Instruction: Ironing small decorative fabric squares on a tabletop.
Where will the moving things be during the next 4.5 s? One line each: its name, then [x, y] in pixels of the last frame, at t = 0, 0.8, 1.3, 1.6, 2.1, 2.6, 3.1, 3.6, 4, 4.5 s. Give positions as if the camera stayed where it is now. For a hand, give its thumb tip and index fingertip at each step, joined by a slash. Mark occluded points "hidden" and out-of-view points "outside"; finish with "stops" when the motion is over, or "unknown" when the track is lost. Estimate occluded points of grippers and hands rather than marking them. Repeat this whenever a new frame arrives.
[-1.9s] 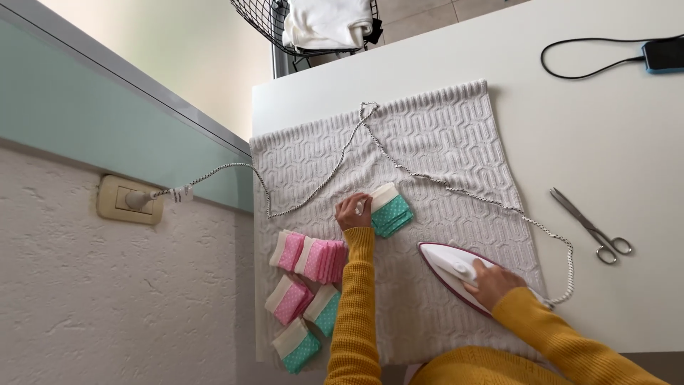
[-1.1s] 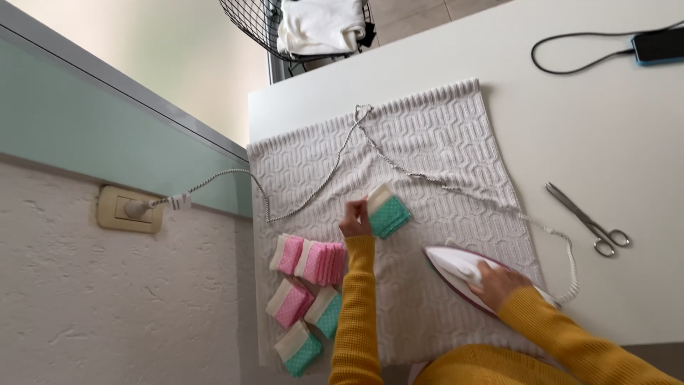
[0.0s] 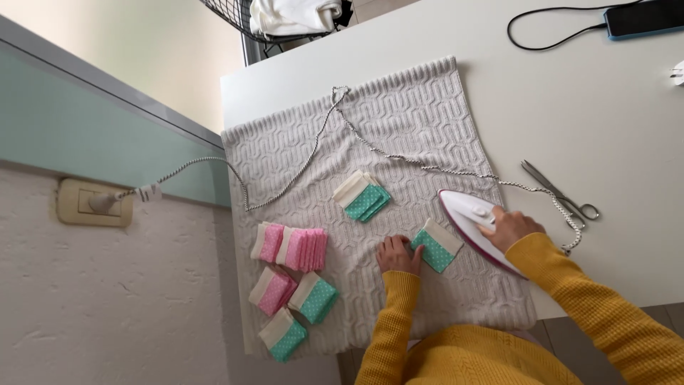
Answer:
white and magenta iron: [480, 227] [484, 221] [435, 234] [433, 239] [434, 248] [440, 255] [440, 244] [435, 227] [449, 241] [471, 213]
teal dotted and cream fabric square: [436, 245] [431, 231] [396, 246] [396, 246] [396, 246] [396, 246] [396, 246] [396, 246] [396, 246] [433, 237]
left hand: [421, 248]/[407, 243] [434, 253]/[438, 242] [416, 288]/[419, 280] [398, 289]/[401, 284] [395, 286]/[399, 283] [393, 284]/[397, 281] [405, 278]/[403, 268] [404, 258]/[398, 241] [382, 232]/[381, 223] [423, 221]/[417, 220]
right hand: [478, 226]/[494, 218] [485, 225]/[505, 214] [435, 243]/[446, 229] [432, 248]/[444, 234] [434, 256]/[446, 243] [442, 264]/[452, 247] [441, 251]/[452, 237] [436, 231]/[452, 221] [454, 247]/[460, 233] [471, 210]/[486, 202]

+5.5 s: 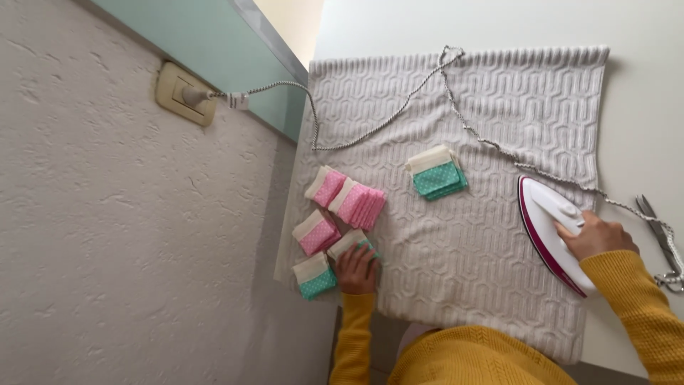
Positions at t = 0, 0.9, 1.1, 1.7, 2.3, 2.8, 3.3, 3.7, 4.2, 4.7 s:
white and magenta iron: [557, 229] [563, 235] [543, 236] [493, 247] [493, 258] [501, 260] [499, 238] [513, 245] [499, 234] [495, 247]
teal dotted and cream fabric square: [354, 248] [519, 236] [506, 236] [503, 233] [500, 229] stops
left hand: [375, 258]/[371, 251] [485, 243]/[496, 237] [467, 257]/[481, 248] [440, 262]/[447, 250] [437, 260]/[445, 250] [439, 261]/[448, 252] [442, 262]/[450, 251] [468, 271]/[467, 241] [464, 267]/[462, 241] [453, 257]/[452, 238]
right hand: [555, 226]/[582, 221] [558, 231]/[588, 228] [541, 245]/[565, 234] [491, 253]/[507, 244] [491, 262]/[505, 248] [502, 268]/[518, 256] [499, 241]/[517, 234] [514, 246]/[534, 237] [500, 237]/[518, 232] [494, 253]/[509, 242]

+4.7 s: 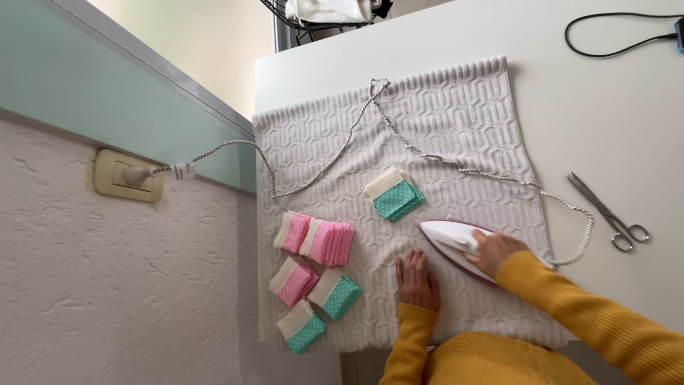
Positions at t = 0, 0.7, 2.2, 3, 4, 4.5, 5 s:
white and magenta iron: [465, 249] [482, 238] [511, 219] [459, 244] [472, 261] [475, 252] [467, 239]
teal dotted and cream fabric square: [447, 247] [447, 247] [517, 249] hidden [422, 277] stops
left hand: [430, 271]/[422, 253] [440, 240]/[430, 228] [477, 268]/[475, 254] [437, 286]/[428, 266] [433, 286]/[427, 273] [445, 275]/[432, 249] [443, 274]/[429, 249]
right hand: [465, 255]/[475, 240] [489, 238]/[496, 225] [507, 220]/[527, 207] [452, 245]/[469, 232] [468, 264]/[483, 247] [474, 250]/[489, 238] [465, 237]/[481, 228]

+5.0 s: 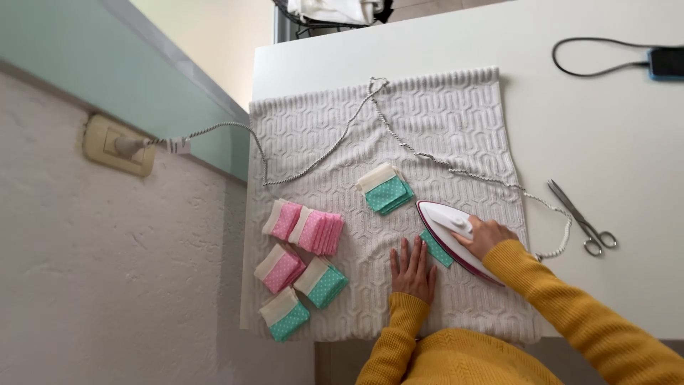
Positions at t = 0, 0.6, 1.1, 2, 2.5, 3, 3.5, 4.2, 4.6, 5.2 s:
white and magenta iron: [456, 236] [450, 233] [453, 253] [495, 220] [501, 223] [502, 218] [503, 221] [473, 246] [451, 250] [450, 256]
teal dotted and cream fabric square: [436, 248] [436, 248] [436, 248] [458, 233] [393, 186] [381, 186] stops
teal dotted and cream fabric square: [321, 282] [321, 282] [321, 282] [321, 282] [321, 282] [321, 282] [332, 280] [451, 246] [411, 223] [411, 223]
left hand: [433, 267]/[421, 242] [426, 263]/[405, 242] [425, 261]/[405, 240] [439, 220]/[430, 221] [371, 187]/[368, 187] [353, 281]/[349, 276] [337, 284]/[335, 278] [417, 268]/[432, 254] [407, 276]/[415, 265] [404, 277]/[410, 269]
right hand: [456, 233]/[471, 226] [446, 231]/[460, 225] [451, 253]/[465, 240] [494, 216]/[512, 210] [497, 218]/[518, 214] [498, 215]/[520, 202] [498, 217]/[523, 210] [470, 248]/[488, 230] [449, 253]/[463, 240] [450, 260]/[465, 247]

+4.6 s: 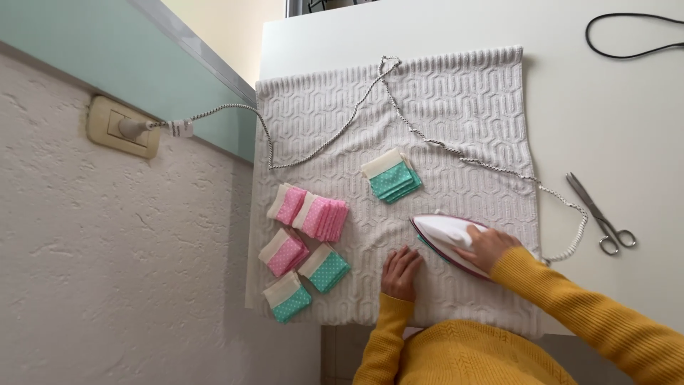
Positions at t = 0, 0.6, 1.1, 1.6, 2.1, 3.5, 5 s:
white and magenta iron: [456, 244] [455, 249] [445, 245] [448, 247] [455, 243] [446, 246] [499, 222]
teal dotted and cream fabric square: [421, 240] [421, 240] [421, 240] [421, 240] [421, 240] [421, 240] [462, 204]
left hand: [410, 268]/[419, 257] [407, 269]/[413, 261] [406, 267]/[413, 260] [405, 267]/[413, 259] [404, 268]/[412, 262] [403, 271]/[412, 260] [440, 222]/[439, 218]
right hand: [454, 247]/[469, 234] [454, 253]/[471, 241] [444, 248]/[463, 238] [448, 252]/[462, 240] [457, 245]/[473, 233] [446, 250]/[461, 234] [499, 217]/[519, 210]

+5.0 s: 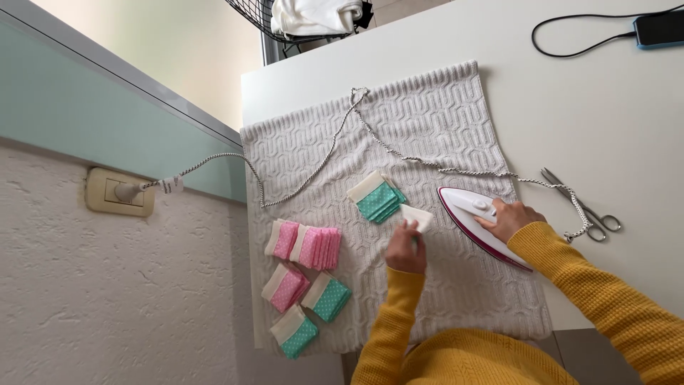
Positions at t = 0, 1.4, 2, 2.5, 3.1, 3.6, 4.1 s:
white and magenta iron: [480, 224] [438, 251] [437, 251] [446, 246] [451, 239] [448, 247] [446, 266]
teal dotted and cream fabric square: [416, 219] hidden hidden [377, 252] stops
left hand: [418, 234]/[416, 231] [413, 282]/[413, 277] [413, 281]/[412, 276] [412, 283]/[412, 279] [412, 282]/[412, 278] [413, 282]/[412, 278] [392, 267]/[389, 257]
right hand: [477, 219]/[497, 208] [436, 257]/[452, 242] [435, 256]/[450, 243] [446, 247]/[460, 231] [450, 238]/[466, 223] [445, 246]/[460, 232] [445, 274]/[459, 257]

